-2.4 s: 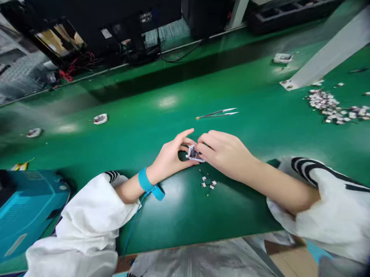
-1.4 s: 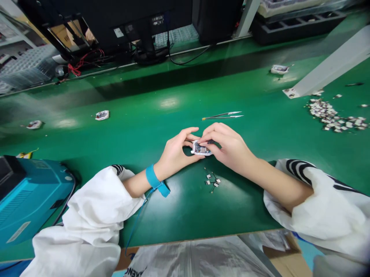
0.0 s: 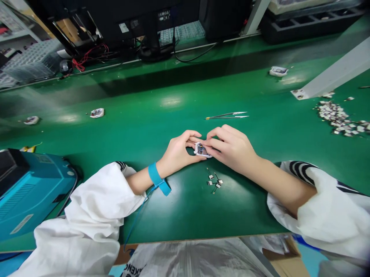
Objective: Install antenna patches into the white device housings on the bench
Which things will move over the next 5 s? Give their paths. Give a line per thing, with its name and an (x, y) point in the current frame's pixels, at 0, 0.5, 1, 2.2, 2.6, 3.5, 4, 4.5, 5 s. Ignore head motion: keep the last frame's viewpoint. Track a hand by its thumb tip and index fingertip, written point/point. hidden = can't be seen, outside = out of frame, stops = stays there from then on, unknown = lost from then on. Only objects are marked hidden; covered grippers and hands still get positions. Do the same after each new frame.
white device housing: (202, 150) (198, 146) (162, 87) (155, 102) stops
white device housing: (278, 72) (278, 72) hidden (207, 145) (208, 145) (212, 147) stops
left hand: (207, 160)/(201, 138) (206, 155)/(200, 135) (172, 105)/(168, 93) (201, 151)/(205, 148) (200, 151)/(203, 150) (202, 152)/(203, 152) stops
right hand: (205, 145)/(206, 146) (198, 141)/(199, 143) unknown

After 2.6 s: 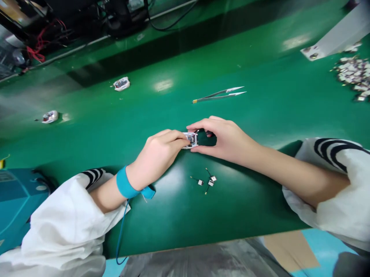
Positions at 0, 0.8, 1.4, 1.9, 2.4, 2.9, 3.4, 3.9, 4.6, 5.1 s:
white device housing: (189, 140) (193, 141) (193, 142) (194, 142) (192, 142) (189, 142) (188, 142) (188, 141) (190, 147) (191, 152)
black pressing stick: (209, 134) (209, 132) (209, 132) (209, 131) (211, 124) (203, 136) (201, 139) (199, 132) hidden hidden
left hand: (186, 145)/(190, 144) (188, 146)/(191, 145) (189, 146)/(192, 144) (188, 145)/(192, 144) (190, 145)/(192, 145) (188, 145)/(188, 147) (188, 145)/(188, 148) (188, 145)/(189, 145) (192, 156)/(194, 118) (194, 160)/(193, 119)
right hand: (191, 150)/(188, 131) (192, 149)/(190, 137) (193, 149)/(190, 137) (193, 149)/(189, 134) (207, 129)/(196, 129) (198, 140)/(199, 140) (198, 138)/(203, 144) (196, 133)/(204, 137) (196, 144)/(198, 145) (191, 143)/(196, 144)

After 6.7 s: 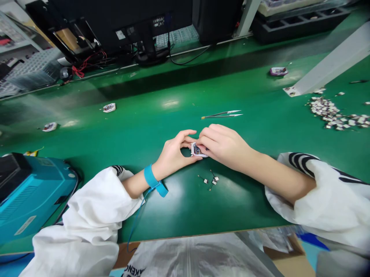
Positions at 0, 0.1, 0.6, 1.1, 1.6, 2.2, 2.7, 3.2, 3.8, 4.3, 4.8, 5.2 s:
white device housing: (199, 151) (198, 150) (182, 113) (154, 101) stops
white and purple device housing: (278, 72) (278, 72) (278, 72) (271, 68) (222, 114) (204, 148) (206, 146) stops
antenna patch with black lead: (206, 181) (206, 181) (206, 181) (206, 181) (198, 175) (190, 168) hidden hidden hidden hidden hidden hidden
left hand: (202, 160)/(197, 134) (201, 158)/(196, 133) (184, 118)/(174, 104) (193, 153)/(196, 152) (209, 181)/(206, 174) (189, 173)/(193, 164) (201, 153)/(205, 152) (202, 154)/(206, 153) (200, 152)/(202, 153) stops
right hand: (198, 144)/(202, 145) (198, 141)/(202, 144) (219, 105)/(206, 103) (263, 74)/(268, 69) (221, 123)/(220, 107) (205, 149)/(197, 138) (202, 157)/(198, 142) stops

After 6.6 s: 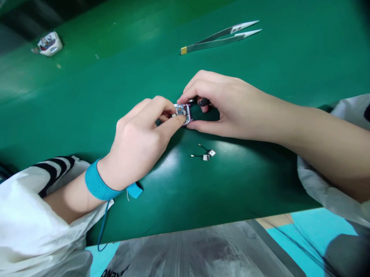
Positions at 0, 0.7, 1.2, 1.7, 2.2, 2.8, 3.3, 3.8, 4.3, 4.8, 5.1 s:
white and purple device housing: (180, 115) (181, 115) (181, 114) (177, 114) (171, 113) (166, 116) (154, 117) hidden (156, 144) hidden hidden
black pressing stick: (203, 102) (202, 102) (204, 97) (206, 90) (193, 107) (189, 113) (187, 109) (231, 60) hidden hidden hidden
left hand: (181, 117)/(180, 121) (182, 118)/(179, 119) (182, 117)/(183, 121) (181, 118)/(178, 121) (181, 117)/(175, 124) (178, 117)/(174, 126) (178, 116)/(174, 128) (168, 136)/(171, 105) (175, 148)/(172, 91) (175, 152)/(170, 96) (178, 153)/(173, 99)
right hand: (190, 125)/(180, 108) (189, 124)/(182, 109) (204, 75)/(189, 93) (191, 98)/(190, 95) (183, 113)/(182, 109) (181, 119)/(182, 116) (177, 111)/(182, 117) (213, 57)/(209, 80) (180, 136)/(183, 132) (174, 130)/(184, 131) (174, 133)/(177, 131)

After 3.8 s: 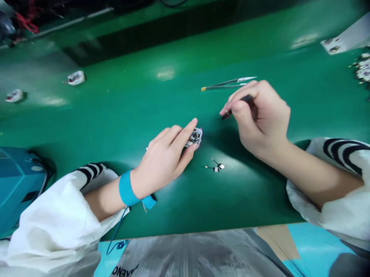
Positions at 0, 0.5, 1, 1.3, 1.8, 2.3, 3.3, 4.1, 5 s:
white and purple device housing: (194, 138) (197, 148) (198, 155) (195, 156) (192, 152) (185, 153) (185, 152) (131, 47) (131, 47)
antenna patch with black lead: (221, 166) (221, 166) (221, 166) (221, 166) (221, 166) (221, 166) (221, 166) (217, 167) (201, 154)
left hand: (190, 146)/(194, 125) (192, 156)/(198, 117) (193, 160)/(197, 120) (194, 161)/(198, 122) (194, 157)/(192, 121) (195, 158)/(189, 127) (192, 155)/(188, 129) (160, 86)/(153, 79) (203, 161)/(207, 156)
right hand: (228, 103)/(223, 113) (198, 147)/(199, 145) (197, 142)/(202, 144) (195, 144)/(196, 143) (200, 134)/(196, 136) (193, 136)/(195, 140) (185, 140)/(187, 140) (220, 169)/(208, 163) (213, 158)/(208, 146)

